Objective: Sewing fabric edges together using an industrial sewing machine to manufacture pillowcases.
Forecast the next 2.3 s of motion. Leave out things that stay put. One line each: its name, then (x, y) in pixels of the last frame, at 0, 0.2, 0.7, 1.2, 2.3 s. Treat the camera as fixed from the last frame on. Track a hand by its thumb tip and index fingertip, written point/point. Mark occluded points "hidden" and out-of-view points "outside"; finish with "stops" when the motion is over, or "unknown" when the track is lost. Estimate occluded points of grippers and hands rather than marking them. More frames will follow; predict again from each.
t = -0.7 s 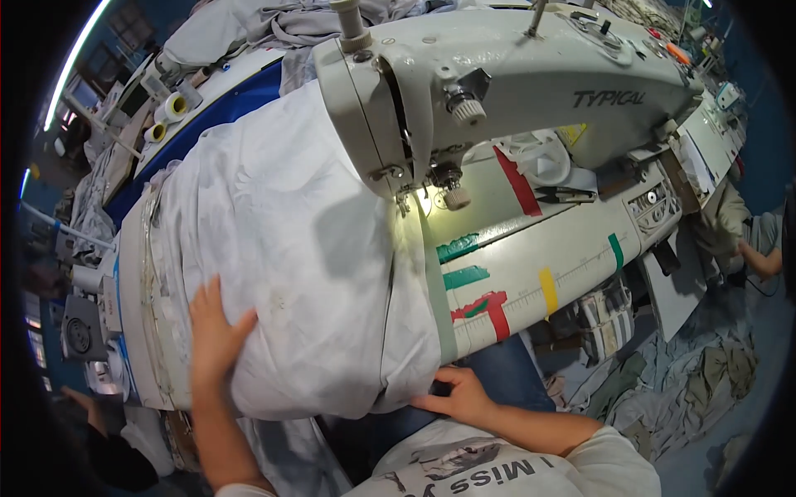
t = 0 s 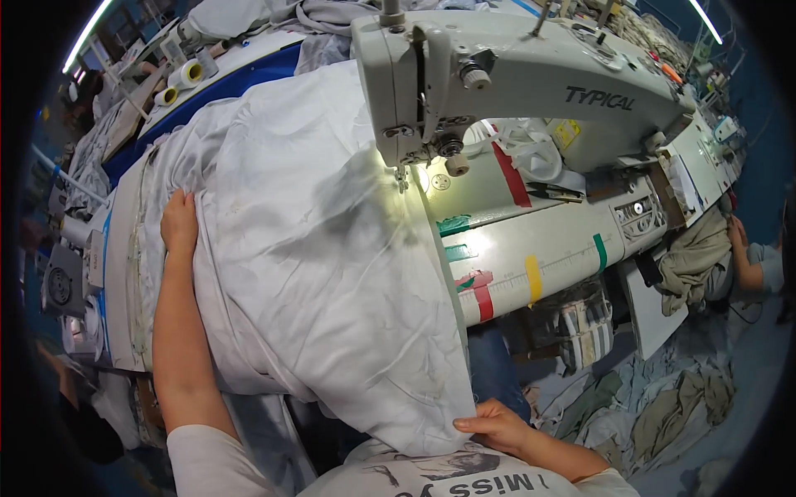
white pillowcase fabric: (317, 255) (320, 246) (319, 223) (316, 209) (303, 244)
left hand: (190, 193)/(184, 201) (187, 183)/(181, 193) (195, 145)/(189, 154) (197, 125)/(190, 132) (205, 239)/(197, 251)
right hand: (460, 422)/(448, 424) (457, 415)/(446, 420) (453, 385)/(442, 391) (433, 398)/(422, 389) (419, 401)/(406, 392)

